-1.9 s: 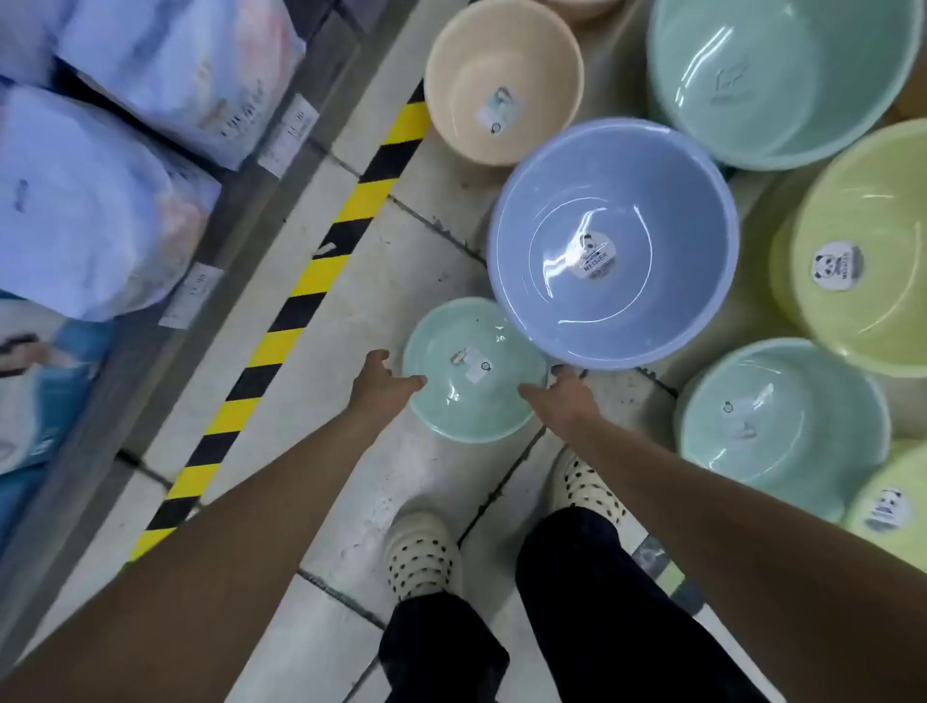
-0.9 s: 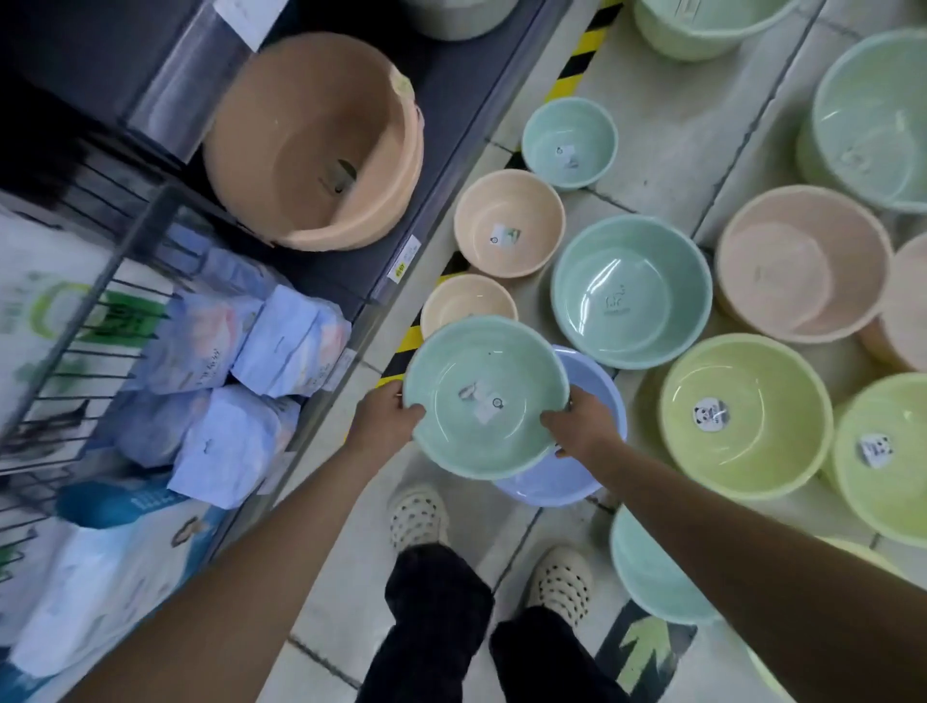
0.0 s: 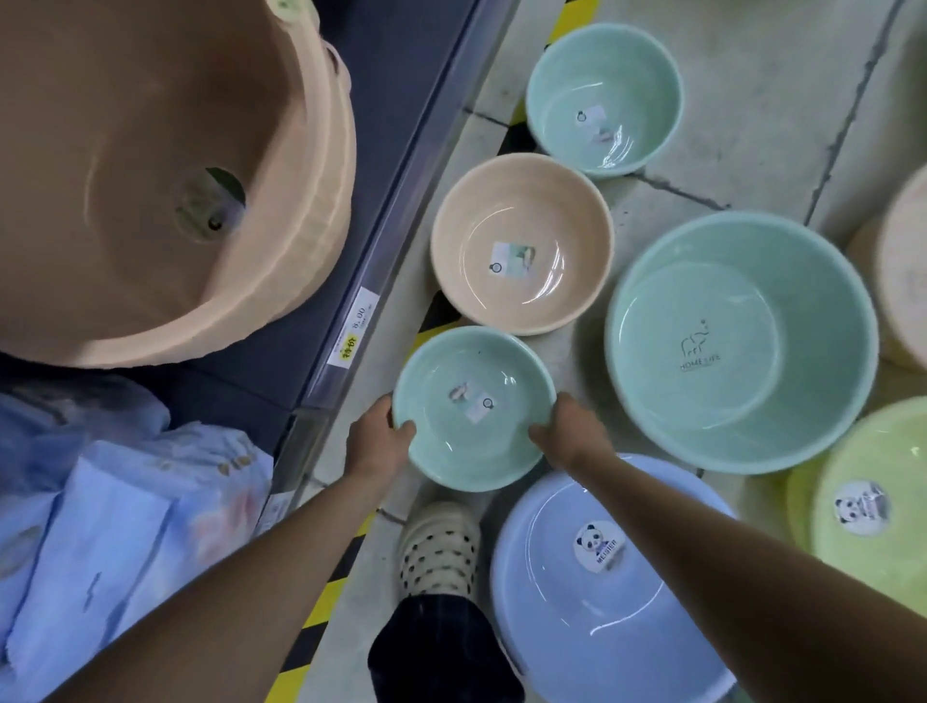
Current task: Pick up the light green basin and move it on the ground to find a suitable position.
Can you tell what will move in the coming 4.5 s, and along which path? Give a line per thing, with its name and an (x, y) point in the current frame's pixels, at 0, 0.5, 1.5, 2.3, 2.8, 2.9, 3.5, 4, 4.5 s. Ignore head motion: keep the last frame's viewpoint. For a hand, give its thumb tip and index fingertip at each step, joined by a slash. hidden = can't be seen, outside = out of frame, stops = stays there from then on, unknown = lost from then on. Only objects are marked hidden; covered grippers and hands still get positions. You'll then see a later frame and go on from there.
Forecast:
small light green basin: (474, 409) (526, 384) (618, 42) outside hidden hidden hidden hidden hidden
left hand: (410, 426)/(409, 404) (416, 360)/(418, 347) (542, 18)/(544, 34) outside unknown
right hand: (532, 428)/(553, 416) (638, 422)/(645, 403) (689, 75)/(695, 82) outside unknown

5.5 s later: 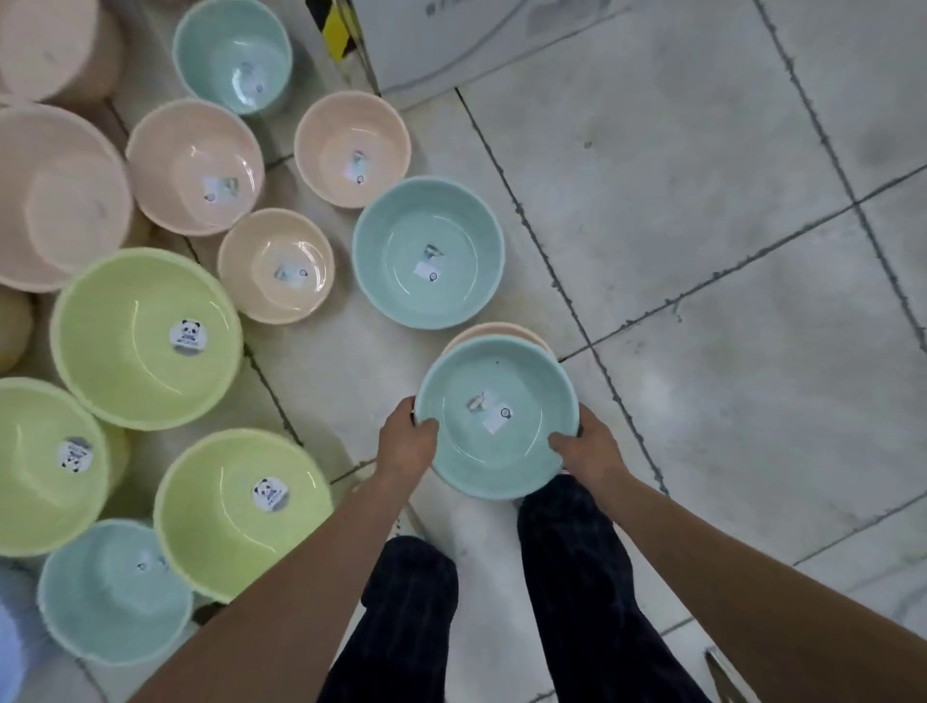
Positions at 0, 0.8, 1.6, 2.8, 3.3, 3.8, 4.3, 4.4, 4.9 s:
small light green basin: (495, 416) (487, 372) (265, 249) (278, 210) (322, 103) (345, 136) (341, 151) (332, 138) outside
left hand: (427, 423)/(432, 407) (430, 380)/(429, 369) (222, 288)/(223, 284) (223, 240)/(229, 232) (266, 135)/(269, 125) (297, 164)/(294, 147) (297, 181)/(301, 172) (287, 171)/(289, 161) (160, 51)/(146, 23)
right hand: (553, 441)/(555, 408) (535, 385)/(540, 345) (313, 232)/(311, 211) (335, 191)/(335, 182) (372, 87)/(372, 83) (389, 118)/(385, 109) (383, 130)/(379, 126) (374, 114)/(369, 107) outside

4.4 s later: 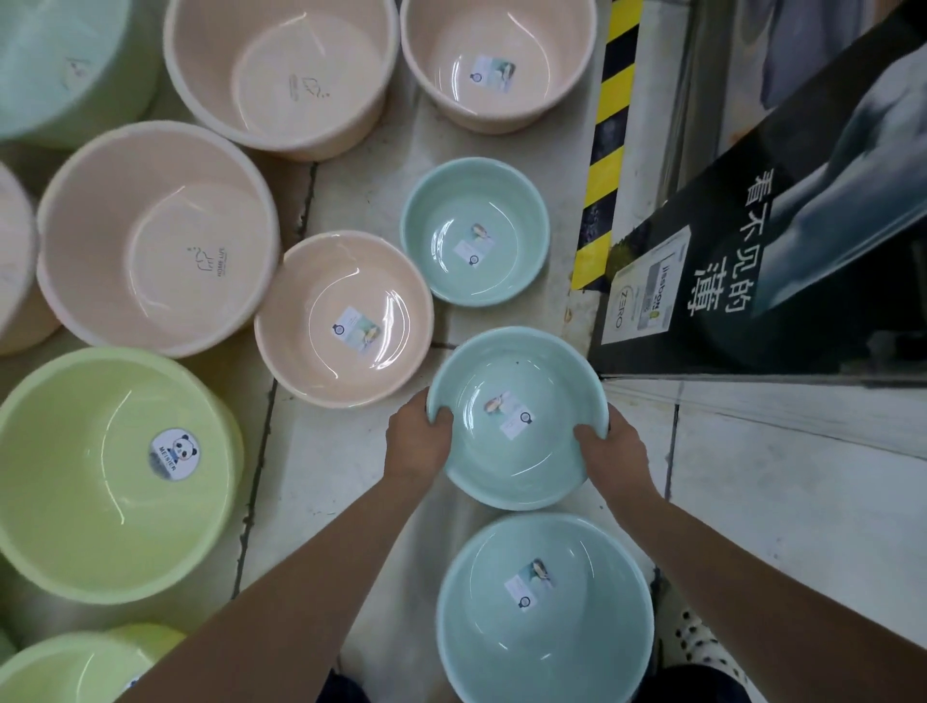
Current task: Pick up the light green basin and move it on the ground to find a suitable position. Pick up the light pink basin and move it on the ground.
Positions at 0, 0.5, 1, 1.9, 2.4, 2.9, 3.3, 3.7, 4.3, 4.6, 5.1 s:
small light green basin: (517, 417) (479, 192) (512, 231) stops
light pink basin: (343, 319) (343, 319) (343, 319) (349, 321) (372, 446) outside outside outside outside outside hidden
left hand: (440, 412)/(451, 401) (403, 236)/(412, 199) (445, 250)/(430, 236) (299, 371)/(274, 354) (281, 500)/(267, 430) outside outside outside outside outside unknown
right hand: (585, 431)/(582, 404) (539, 241)/(549, 205) (564, 268)/(575, 247) (398, 356)/(431, 354) (465, 509)/(469, 451) outside outside outside outside outside unknown

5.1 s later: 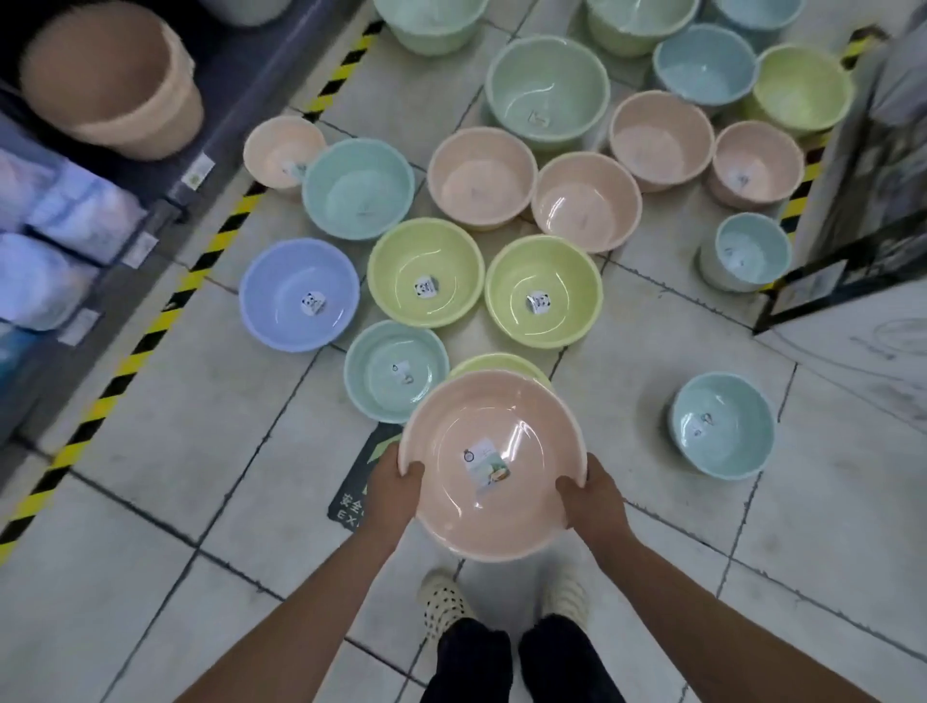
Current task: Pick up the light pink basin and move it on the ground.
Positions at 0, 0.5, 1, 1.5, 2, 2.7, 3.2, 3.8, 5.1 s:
light pink basin: (492, 464) (364, 380) (227, 205) (149, 118) (159, 74) (269, 131) (289, 148) (286, 117) (388, 368)
left hand: (416, 469)/(424, 453) (279, 389)/(290, 379) (140, 214)/(148, 205) (77, 111)/(88, 111) (101, 73)/(111, 77) (235, 98)/(246, 103) (258, 123)/(266, 129) (252, 96)/(257, 89) (377, 330)/(395, 321)
right hand: (565, 483)/(564, 462) (439, 395)/(434, 378) (300, 219)/(308, 216) (193, 133)/(216, 139) (197, 85)/(221, 80) (267, 163)/(277, 174) (291, 173)/(311, 181) (297, 146)/(312, 149) (380, 404)/(402, 416)

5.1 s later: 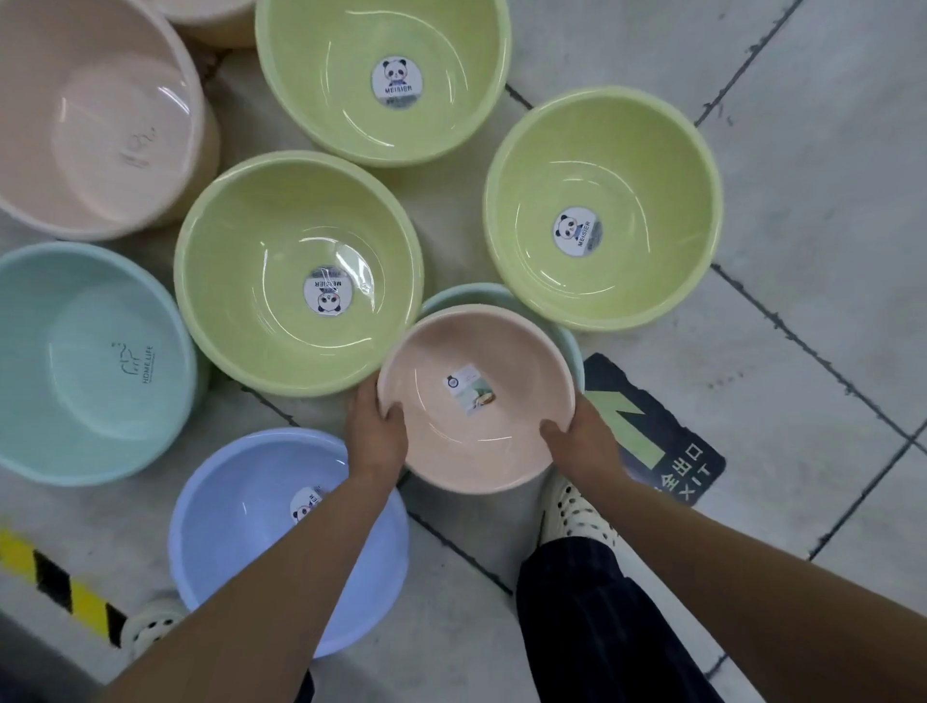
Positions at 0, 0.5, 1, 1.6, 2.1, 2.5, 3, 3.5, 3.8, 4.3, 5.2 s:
light pink basin: (477, 399) (488, 416) (572, 437) hidden hidden hidden outside outside outside outside outside
medium mint green basin: (500, 362) (486, 412) (557, 440) hidden hidden hidden outside outside outside outside outside
left hand: (397, 406)/(383, 369) (413, 407)/(386, 391) (446, 403)/(432, 396) unknown
right hand: (545, 424)/(565, 386) (544, 438)/(593, 383) (689, 471)/(698, 438) unknown

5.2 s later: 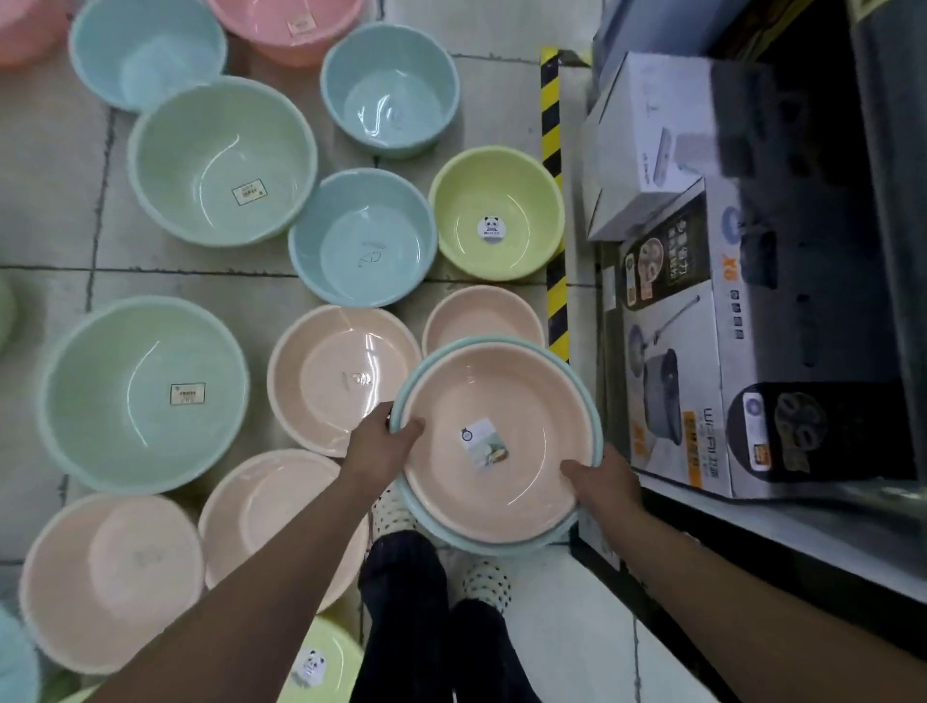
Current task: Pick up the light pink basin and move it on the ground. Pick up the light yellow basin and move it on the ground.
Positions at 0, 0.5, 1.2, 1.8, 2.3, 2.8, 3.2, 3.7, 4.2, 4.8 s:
light pink basin: (495, 442) (493, 345) (500, 359) (503, 350) (503, 350) (503, 350) (503, 350) (503, 350) hidden hidden
medium mint green basin: (495, 444) (493, 347) (500, 359) (504, 351) (504, 351) (504, 351) (504, 351) (504, 351) hidden hidden
light yellow panda basin: (495, 213) (495, 213) (495, 213) (498, 217) (500, 207) (254, 422) outside outside (304, 702) outside
light yellow panda basin: (319, 664) (319, 664) (319, 664) (319, 664) (319, 664) (319, 664) (319, 664) (319, 664) (320, 680) outside
left hand: (419, 415)/(414, 412) (438, 331)/(433, 335) (448, 340)/(441, 342) (468, 249)/(457, 252) (434, 245)/(427, 226) (149, 582)/(127, 527) outside outside outside outside
right hand: (564, 460)/(576, 449) (538, 357)/(548, 356) (536, 367)/(552, 368) (522, 245)/(546, 254) (533, 270)/(534, 250) (363, 436)/(361, 413) outside/(251, 701) outside (359, 696)/(353, 660) outside

